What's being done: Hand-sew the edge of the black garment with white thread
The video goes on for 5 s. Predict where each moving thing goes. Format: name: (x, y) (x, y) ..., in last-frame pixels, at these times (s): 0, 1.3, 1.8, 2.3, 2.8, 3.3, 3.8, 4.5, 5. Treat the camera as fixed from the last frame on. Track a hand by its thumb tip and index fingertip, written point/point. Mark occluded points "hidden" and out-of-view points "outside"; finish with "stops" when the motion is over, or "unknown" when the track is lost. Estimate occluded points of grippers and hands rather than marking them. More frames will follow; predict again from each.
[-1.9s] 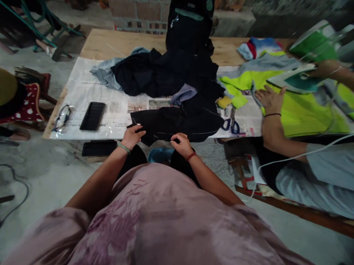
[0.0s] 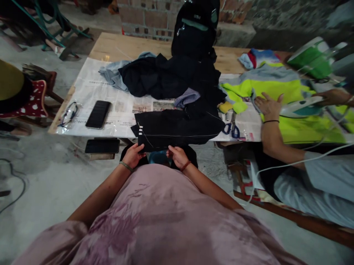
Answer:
left hand: (145, 145)/(143, 145) (144, 146)/(140, 143) (163, 145)/(165, 145) (162, 147)/(162, 146) (136, 147)/(135, 148) (142, 144)/(138, 146) (137, 139)/(133, 142) (143, 144)/(140, 144) (142, 141)/(138, 142)
right hand: (168, 145)/(170, 150) (167, 143)/(170, 148) (167, 143)/(166, 149) (180, 138)/(177, 144) (198, 149)/(193, 150) (199, 140)/(199, 145) (203, 137)/(202, 142) (187, 142)/(189, 145) (192, 138)/(193, 143)

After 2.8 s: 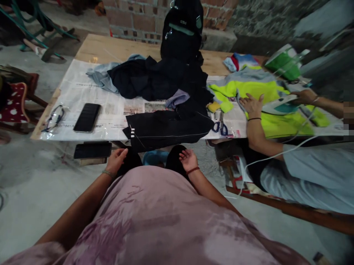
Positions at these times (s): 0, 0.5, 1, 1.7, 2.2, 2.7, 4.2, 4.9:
needle with white thread: (137, 138) (137, 138) (137, 138) (137, 138) (137, 138) (137, 138) (138, 130) (145, 128)
left hand: (129, 150)/(128, 151) (135, 146)/(132, 149) (130, 141)/(126, 144) (137, 146)/(134, 146) (135, 143)/(132, 144) (136, 143)/(132, 145) (132, 132)/(129, 133) (143, 130)/(141, 127)
right hand: (191, 148)/(187, 150) (192, 140)/(192, 144) (195, 136)/(195, 141) (180, 142)/(182, 145) (185, 138)/(186, 143) (185, 138)/(186, 142) (168, 132)/(168, 126) (161, 131)/(161, 132)

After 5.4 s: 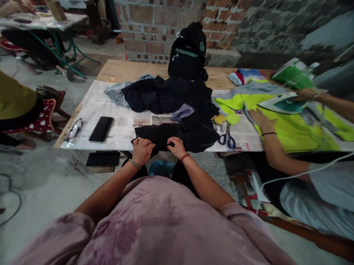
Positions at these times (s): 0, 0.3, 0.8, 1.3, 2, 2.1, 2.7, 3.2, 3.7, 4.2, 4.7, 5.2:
needle with white thread: hidden hidden hidden hidden (152, 146) (151, 146) (148, 145) (153, 147) (145, 143) (146, 143) (146, 143) (150, 143)
left hand: (152, 147)/(156, 146) (151, 154)/(153, 153) (155, 149)/(154, 148) (156, 148)/(155, 149) (148, 148)/(148, 149) (146, 148)/(146, 149) (144, 150)/(145, 151) (151, 150)/(151, 148) (144, 142)/(142, 142) (152, 148)/(152, 145) (145, 141)/(145, 142) (146, 143)/(147, 144)

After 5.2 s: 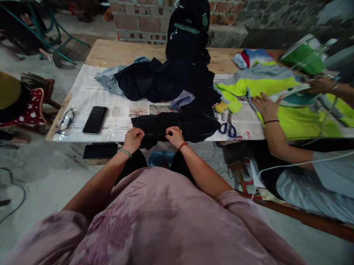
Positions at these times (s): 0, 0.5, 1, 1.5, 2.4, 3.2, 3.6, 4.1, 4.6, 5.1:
needle with white thread: (147, 134) (133, 134) (156, 136) (152, 134) (153, 132) (150, 131) (150, 132) (151, 136) (146, 133) (146, 129)
left hand: (143, 134)/(144, 135) (131, 134)/(132, 136) (154, 136)/(154, 137) (151, 133)/(150, 135) (150, 132)/(151, 135) (147, 129)/(147, 128) (147, 131)/(148, 129) (148, 137)/(149, 138) (143, 132)/(144, 131) (142, 129)/(144, 129)

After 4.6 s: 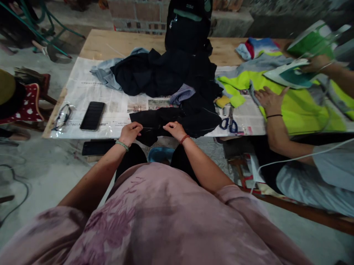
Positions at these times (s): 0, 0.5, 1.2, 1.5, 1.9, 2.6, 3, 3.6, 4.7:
needle with white thread: (145, 129) (145, 125) (155, 127) (155, 126) (152, 127) (153, 127) (158, 127) (148, 128) (145, 125)
left hand: (142, 128)/(143, 128) (141, 125)/(143, 125) (153, 128)/(154, 130) (154, 127)/(152, 127) (151, 126)/(148, 126) (152, 125)/(152, 127) (156, 128)/(155, 127) (142, 126)/(142, 127) (144, 124)/(142, 125)

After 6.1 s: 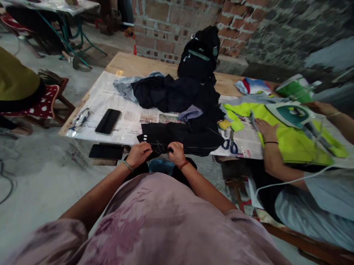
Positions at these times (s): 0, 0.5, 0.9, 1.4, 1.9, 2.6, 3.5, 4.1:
needle with white thread: (154, 149) (150, 144) (137, 146) (125, 146) (151, 148) stops
left hand: (152, 152)/(153, 152) (147, 147)/(147, 147) (134, 146)/(134, 147) (121, 144)/(121, 145) (141, 133)/(145, 130) (151, 156)/(153, 157) (156, 159)/(155, 158) (156, 159)/(155, 157)
right hand: (170, 150)/(167, 149) (169, 150)/(167, 149) (168, 150)/(167, 149) (168, 150)/(167, 149) (170, 153)/(167, 152) (170, 161)/(169, 161) (164, 157)/(163, 158) (163, 157)/(165, 153)

